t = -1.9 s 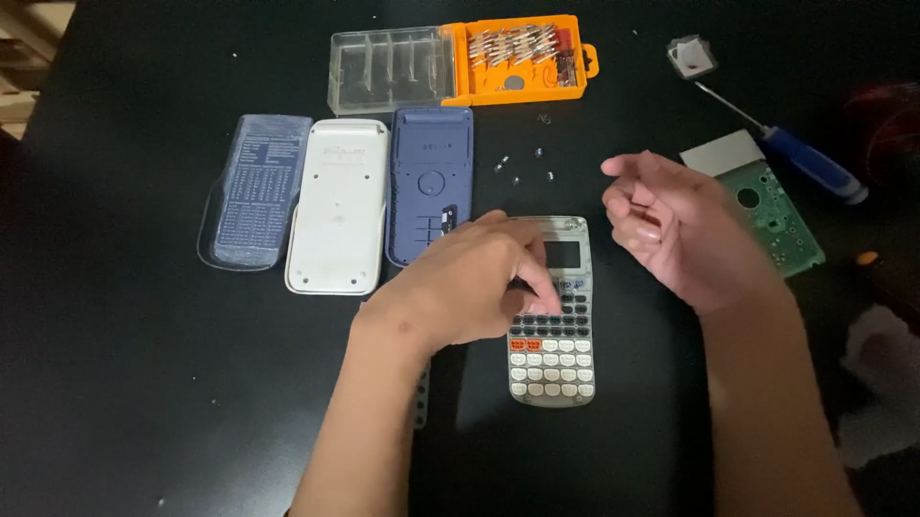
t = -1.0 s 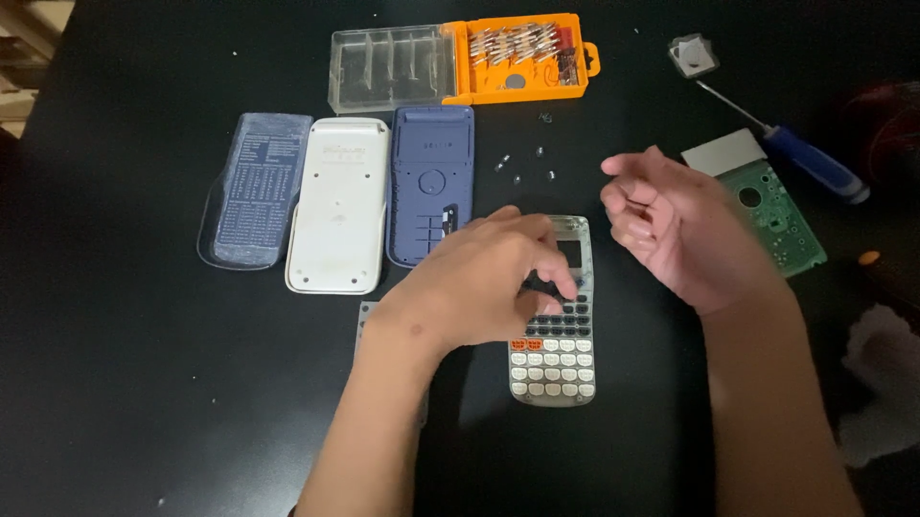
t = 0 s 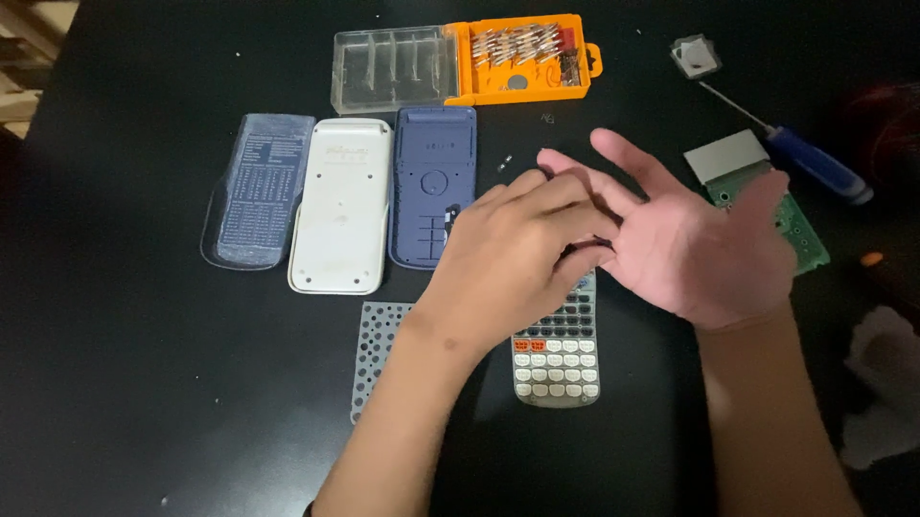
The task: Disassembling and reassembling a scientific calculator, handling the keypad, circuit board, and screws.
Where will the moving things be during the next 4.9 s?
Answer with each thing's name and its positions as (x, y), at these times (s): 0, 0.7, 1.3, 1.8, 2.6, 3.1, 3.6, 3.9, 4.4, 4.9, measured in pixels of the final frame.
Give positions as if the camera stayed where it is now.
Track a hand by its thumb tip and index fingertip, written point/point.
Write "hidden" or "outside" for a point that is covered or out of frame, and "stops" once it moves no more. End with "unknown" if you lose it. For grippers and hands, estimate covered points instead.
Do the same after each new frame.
small black key: hidden hidden (611, 221) (609, 226) (559, 307) (554, 304) hidden hidden hidden hidden
left hand: (603, 248)/(612, 239) (595, 208)/(609, 219) (600, 214)/(618, 211) (593, 215)/(620, 216) (543, 307)/(557, 314) (534, 316)/(556, 307) (544, 306)/(556, 301) (545, 303)/(557, 301) (537, 302)/(550, 298) (541, 294)/(549, 293)
right hand: (772, 176)/(597, 135) (616, 218)/(584, 160) (615, 227)/(617, 180) (613, 230)/(617, 188) (620, 212)/(633, 197) (619, 213)/(631, 195) (620, 211)/(633, 192) (617, 199)/(634, 185) (576, 202)/(576, 161) (587, 195)/(574, 169)

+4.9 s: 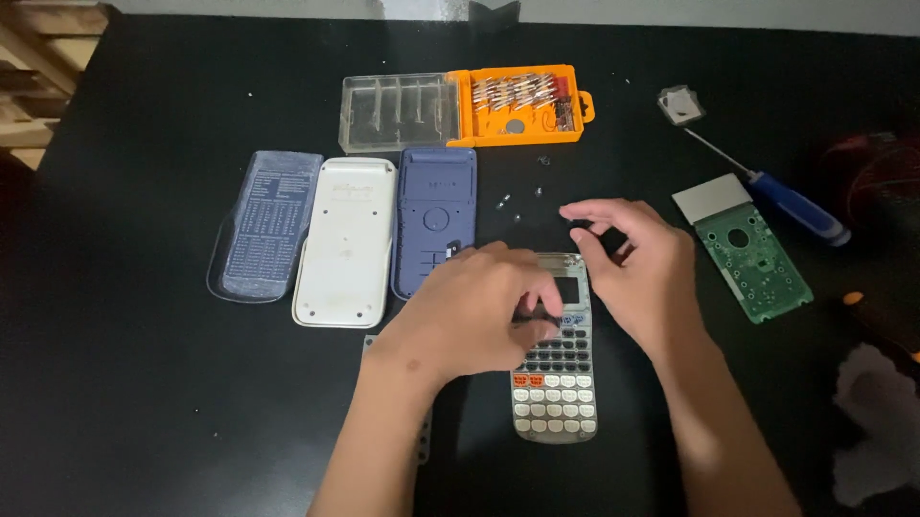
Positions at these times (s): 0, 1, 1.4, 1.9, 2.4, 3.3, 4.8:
small silver button: (564, 217) (596, 223) (595, 235) (591, 237) (573, 284) (586, 323) (580, 320)
left hand: (535, 327)/(544, 326) (503, 237)/(514, 226) (501, 235)/(503, 222) (504, 236)/(505, 231) (508, 230)/(499, 229) (501, 237)/(505, 236) (487, 221)/(499, 198)
right hand: (580, 232)/(567, 207) (600, 220)/(612, 195) (593, 247)/(605, 211) (587, 247)/(600, 213) (574, 293)/(577, 266) (593, 340)/(586, 319) (579, 344)/(578, 326)

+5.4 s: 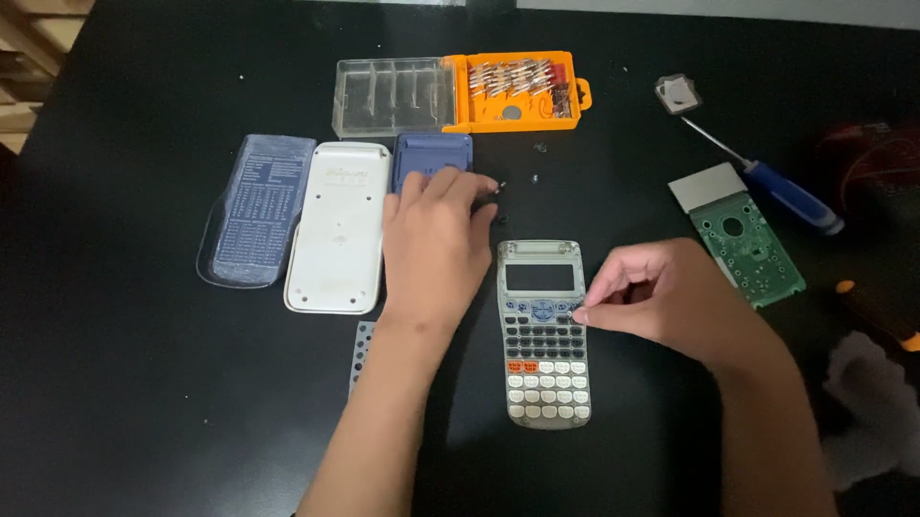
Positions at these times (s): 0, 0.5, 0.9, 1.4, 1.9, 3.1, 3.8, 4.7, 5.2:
small silver button: hidden hidden (512, 188) (603, 244) (595, 272) (562, 319) hidden hidden hidden
left hand: (486, 204)/(492, 187) (497, 199)/(489, 180) (508, 191)/(507, 178) (600, 249)/(609, 236) (593, 281)/(593, 268) (562, 333)/(552, 327) (479, 219)/(499, 195) (555, 202)/(569, 188) (559, 218)/(572, 202)
right hand: (576, 327)/(582, 317) (576, 328)/(590, 315) (594, 265)/(602, 261) (604, 251)/(602, 228) (585, 289)/(593, 263) (600, 263)/(607, 253) (595, 233)/(599, 224) (570, 244)/(564, 218) (561, 255)/(562, 227)

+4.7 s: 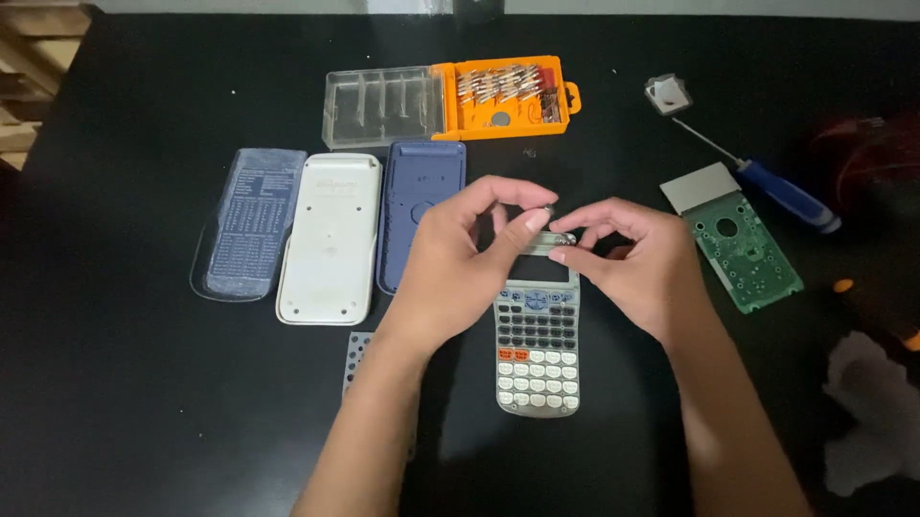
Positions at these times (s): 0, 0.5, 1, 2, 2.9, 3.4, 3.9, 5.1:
small dark button: (549, 208) (549, 214) (515, 300) (509, 297) (511, 311) (518, 313) hidden (512, 311)
small silver button: (524, 182) (524, 182) (524, 182) (524, 182) (594, 197) (595, 206) (603, 193) (603, 192)
left hand: (543, 206)/(556, 191) (546, 222)/(558, 206) (500, 303)/(520, 301) (492, 291)/(503, 312) (502, 312)/(515, 328) (505, 315)/(519, 329) (505, 310)/(523, 308) (496, 311)/(503, 328)
right hand: (563, 246)/(556, 221) (555, 258)/(556, 230) (556, 256)/(556, 231) (559, 215)/(558, 192) (595, 208)/(598, 191) (590, 214)/(598, 194) (597, 202)/(606, 181) (597, 202)/(608, 182)

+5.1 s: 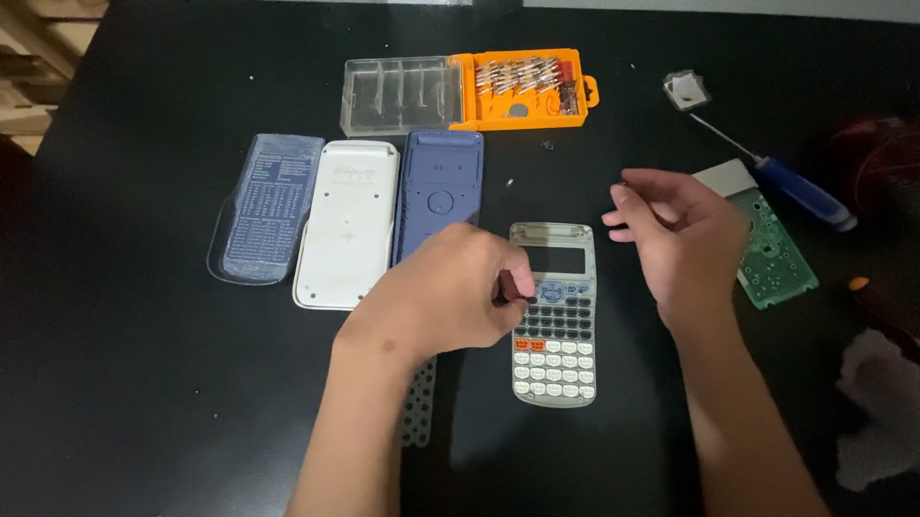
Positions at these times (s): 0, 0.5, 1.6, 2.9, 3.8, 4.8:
small silver button: (509, 182) (509, 182) (509, 182) (518, 194) hidden (552, 293)
left hand: (513, 298)/(520, 315) (510, 299)/(522, 314) (521, 293)/(527, 284) (504, 200)/(519, 191) (555, 277)/(578, 247) (534, 303)/(560, 291)

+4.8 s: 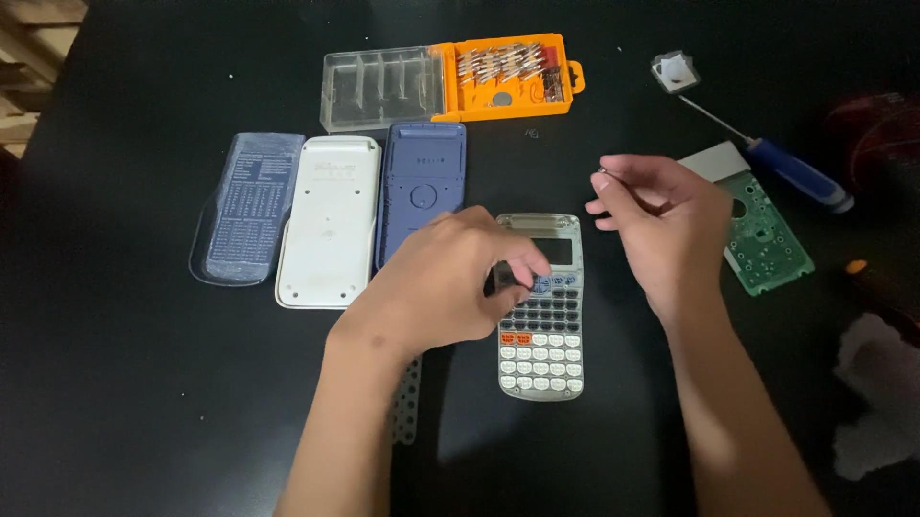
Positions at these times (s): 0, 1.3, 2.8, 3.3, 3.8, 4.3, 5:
calculator front housing with keys: (540, 306) (540, 306) (540, 306) (540, 306) (533, 325) (552, 460) outside
small silver button: (602, 169) (582, 184) (569, 206) (572, 200) hidden hidden hidden
small silver button: (535, 284) (524, 276) (505, 290) (505, 289) hidden hidden hidden
left hand: (518, 295)/(543, 282) (520, 288)/(538, 275) (497, 299)/(509, 296) (499, 303)/(506, 298) (472, 247)/(480, 234) (376, 473)/(360, 421) (398, 496)/(385, 454)
right hand: (595, 179)/(602, 162) (579, 198)/(580, 171) (581, 208)/(565, 211) (583, 202)/(567, 203) (563, 261)/(540, 229) (583, 378)/(559, 356) outside/(634, 506)

